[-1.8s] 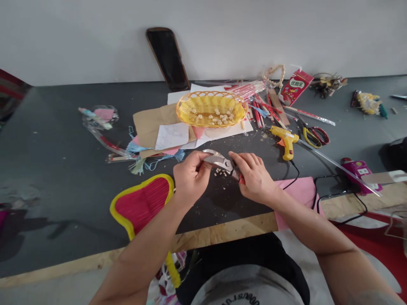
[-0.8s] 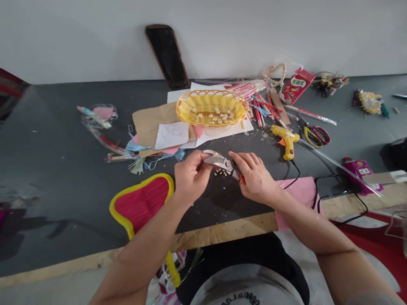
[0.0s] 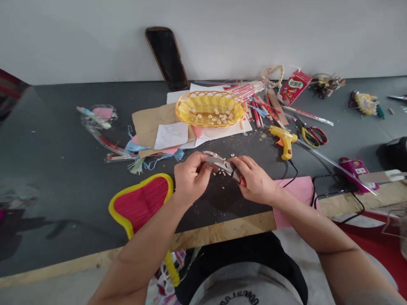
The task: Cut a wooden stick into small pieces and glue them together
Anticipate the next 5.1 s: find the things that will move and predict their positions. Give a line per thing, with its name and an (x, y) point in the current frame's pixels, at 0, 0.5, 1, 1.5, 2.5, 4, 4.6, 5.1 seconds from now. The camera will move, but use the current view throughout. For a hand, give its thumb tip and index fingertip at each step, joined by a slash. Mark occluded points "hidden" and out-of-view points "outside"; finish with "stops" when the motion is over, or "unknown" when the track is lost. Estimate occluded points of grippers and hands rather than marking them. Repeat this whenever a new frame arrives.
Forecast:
red-handled pruning shears: (229, 168) (227, 165) (228, 167) (226, 164) (229, 167) (230, 165) (253, 143) (259, 140)
left hand: (212, 160)/(215, 164) (212, 160)/(217, 162) (211, 160)/(217, 164) (210, 159)/(214, 160) (211, 160)/(216, 162) (214, 158)/(215, 162) (203, 148)/(205, 148) (209, 155)/(211, 152)
right hand: (240, 180)/(226, 162) (241, 176)/(227, 154) (241, 180)/(226, 163) (242, 177)/(228, 153) (240, 179)/(227, 161) (239, 177)/(226, 162) (249, 153)/(245, 144) (254, 149)/(257, 152)

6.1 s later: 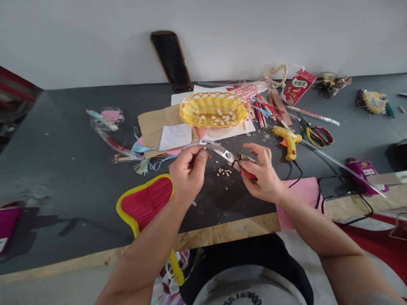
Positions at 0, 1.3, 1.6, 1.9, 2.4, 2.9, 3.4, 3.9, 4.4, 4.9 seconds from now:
red-handled pruning shears: (233, 159) (229, 161) (229, 161) (230, 163) (229, 162) (229, 168) stops
left hand: (205, 151)/(207, 151) (211, 154)/(213, 153) (211, 156)/(214, 154) (211, 158)/(214, 154) (211, 157)/(215, 154) (212, 160)/(218, 159) stops
right hand: (248, 173)/(238, 168) (243, 175)/(231, 167) (242, 174)/(232, 169) (242, 175)/(233, 170) (243, 174)/(234, 168) (244, 178)/(229, 156) stops

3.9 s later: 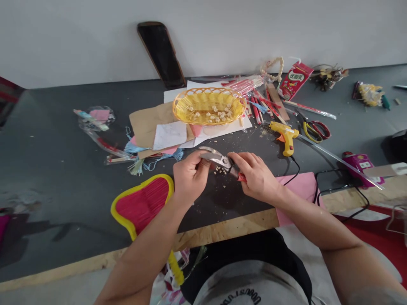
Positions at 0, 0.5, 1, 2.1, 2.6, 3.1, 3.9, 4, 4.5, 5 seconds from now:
red-handled pruning shears: (227, 164) (225, 164) (226, 164) (226, 166) (235, 154) (233, 155) (236, 160) (237, 160) (265, 155) (295, 162)
thin wooden stick: hidden hidden hidden hidden (212, 156) (179, 179) (199, 173) (199, 173) (199, 173) (220, 160)
left hand: (211, 156)/(216, 157) (209, 157)/(212, 159) (210, 157)/(213, 158) (210, 160)/(215, 164) (215, 155)/(215, 158) (219, 157)/(219, 158) (121, 100)/(115, 99) (120, 99)/(114, 99) (120, 92)/(122, 90) (216, 160)/(219, 162)
right hand: (243, 175)/(227, 154) (241, 178)/(224, 153) (243, 177)/(224, 154) (242, 177)/(224, 156) (243, 167)/(232, 146) (241, 167)/(230, 150) (240, 167)/(231, 153) (241, 167)/(232, 154) (266, 167)/(262, 152) (293, 178)/(292, 160)

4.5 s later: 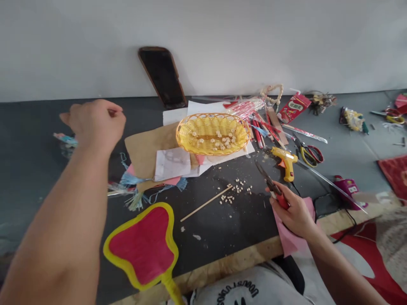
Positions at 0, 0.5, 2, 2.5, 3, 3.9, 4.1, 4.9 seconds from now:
red-handled pruning shears: (272, 186) (299, 194) (258, 184) (267, 181) (256, 187) (296, 170) (306, 166) (338, 170)
thin wooden stick: (206, 203) (227, 188) (215, 180) (198, 195) (221, 193) (198, 190) (189, 180) (190, 184)
left hand: (118, 118)/(119, 113) (224, 191)/(226, 191) (220, 187)/(220, 183) (215, 192)/(217, 189) (223, 196)/(227, 195) (222, 211)/(219, 207) (209, 205)/(208, 201) (169, 212)/(168, 200)
right hand: (273, 198)/(269, 183) (298, 209)/(296, 191) (259, 200)/(254, 185) (263, 204)/(264, 196) (256, 200)/(253, 198) unknown

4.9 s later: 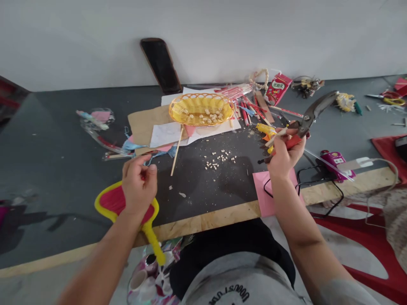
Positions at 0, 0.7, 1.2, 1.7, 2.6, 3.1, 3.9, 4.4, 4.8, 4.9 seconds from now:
red-handled pruning shears: (303, 125) (273, 133) (280, 128) (245, 118) (223, 136) (241, 115) (271, 107) (277, 115) stops
thin wooden stick: (177, 150) (177, 150) (179, 148) (187, 154) (195, 149) (180, 148) (151, 152) (153, 164) stops
yellow hot glue gun: (268, 132) (268, 132) (268, 132) (268, 132) (268, 132) (268, 132) (268, 132) (278, 128) (262, 154) (261, 156)
left hand: (155, 166)/(155, 156) (171, 146)/(172, 142) (182, 148)/(181, 139) (193, 146)/(191, 139) (193, 151)/(198, 149) (188, 146)/(191, 146) (184, 146)/(186, 142) (191, 146)/(192, 138) (215, 156)/(215, 145) (215, 157)/(216, 147)
right hand: (277, 136)/(286, 128) (261, 141)/(267, 136) (260, 142)/(263, 136) (245, 151)/(244, 146) (236, 162)/(231, 161) (268, 146)/(268, 143) (282, 119)/(286, 122) (277, 142)/(278, 142) (264, 166)/(263, 160) (262, 168)/(261, 162)

